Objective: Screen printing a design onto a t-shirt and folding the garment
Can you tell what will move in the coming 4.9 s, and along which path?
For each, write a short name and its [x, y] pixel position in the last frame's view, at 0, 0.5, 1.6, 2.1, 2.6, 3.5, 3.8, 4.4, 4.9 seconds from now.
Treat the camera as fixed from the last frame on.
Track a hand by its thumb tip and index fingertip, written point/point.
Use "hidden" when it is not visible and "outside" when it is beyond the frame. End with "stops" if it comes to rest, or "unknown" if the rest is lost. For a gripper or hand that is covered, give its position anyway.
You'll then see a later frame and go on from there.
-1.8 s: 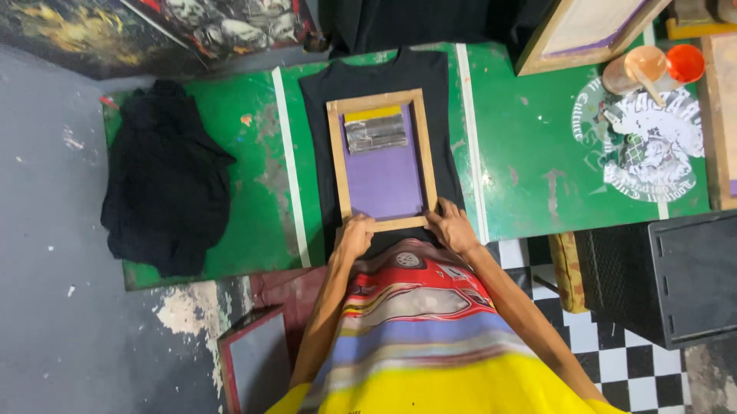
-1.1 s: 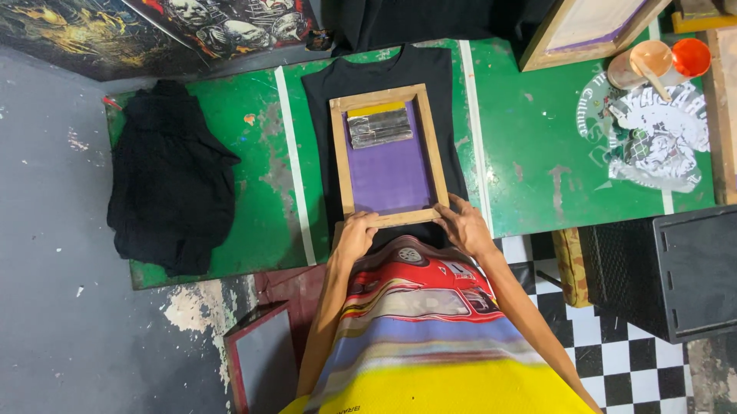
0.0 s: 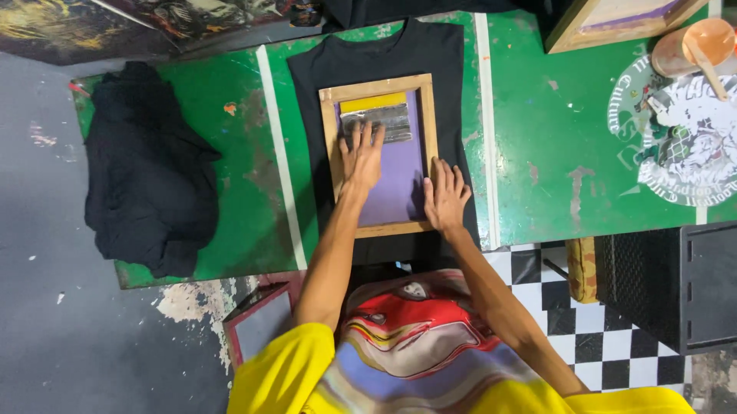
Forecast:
squeegee with yellow blade: [375, 120] [375, 119] [372, 139] [375, 142] [376, 148] [380, 158] [380, 123] [375, 119] [381, 220]
left hand: [374, 165]/[382, 131] [376, 141]/[389, 104] [377, 161]/[384, 125] [379, 157]/[387, 130] [380, 165]/[389, 134] [386, 173]/[393, 143] [382, 139]/[392, 109] [379, 129]/[388, 104] [389, 230]/[395, 202]

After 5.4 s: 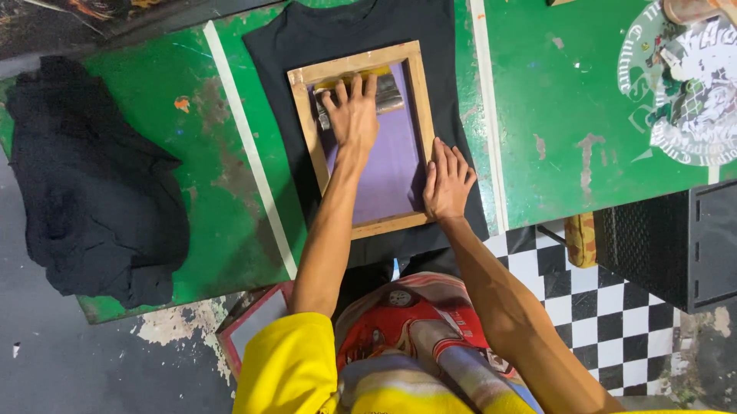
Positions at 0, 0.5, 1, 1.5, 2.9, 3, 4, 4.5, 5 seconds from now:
squeegee with yellow blade: [358, 95] [380, 219] [363, 100] [377, 195] [358, 107] [358, 107] [358, 107] [358, 107] [361, 98]
left hand: [364, 112]/[371, 74] [387, 231]/[392, 196] [371, 115]/[375, 80] [385, 206]/[390, 170] [368, 232]/[367, 217] [369, 237]/[368, 223] [368, 242]/[367, 220] [370, 233]/[366, 220] [355, 140]/[359, 89]
right hand: [430, 163]/[436, 138] [429, 164]/[434, 137] [429, 163]/[435, 137] [429, 164]/[434, 138] [428, 225]/[428, 207] [430, 227]/[430, 210] [435, 229]/[437, 207] [426, 223]/[425, 207] [422, 198]/[437, 159]

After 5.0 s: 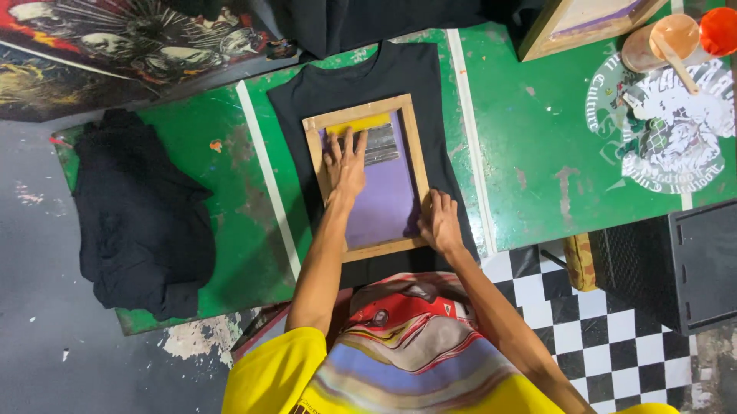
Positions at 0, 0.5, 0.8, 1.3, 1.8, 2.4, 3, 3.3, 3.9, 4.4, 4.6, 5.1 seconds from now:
squeegee with yellow blade: [363, 141] [373, 134] [367, 131] [391, 240] [371, 134] [395, 239] [371, 135] [383, 199] [370, 155] [380, 191] [390, 239] [373, 136]
left hand: [359, 174]/[362, 133] [369, 161]/[372, 127] [368, 149]/[371, 119] [390, 250]/[395, 223] [367, 150]/[373, 120] [389, 254]/[395, 225] [366, 153]/[372, 120] [382, 216]/[386, 186] [365, 170]/[370, 142] [375, 203]/[382, 178] [386, 250]/[393, 222] [369, 154]/[374, 124]
right hand: [418, 224]/[430, 190] [428, 199]/[428, 179] stops

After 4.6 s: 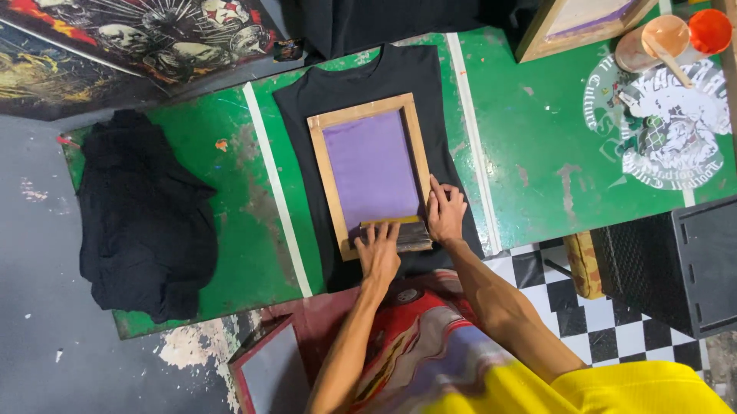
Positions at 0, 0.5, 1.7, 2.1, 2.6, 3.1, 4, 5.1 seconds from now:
wooden screen printing frame with purple mesh: [371, 176] [371, 176] [371, 176] [371, 176] [373, 186] [375, 185] [374, 186] [384, 190]
squeegee with yellow blade: [395, 236] [377, 135] [359, 146] stops
left hand: [390, 249]/[397, 221] [373, 154]/[379, 124] [358, 173]/[359, 133] [379, 244]/[369, 215] [366, 263]/[366, 248] [360, 265]/[360, 245] [363, 265]/[361, 248] [346, 207]/[335, 206]
right hand: [432, 196]/[430, 178] [432, 197]/[431, 178] [431, 199]/[430, 181] [414, 225]/[421, 192] [412, 252]/[417, 235] [427, 251]/[425, 225] [419, 251]/[421, 235] [425, 191]/[439, 178]

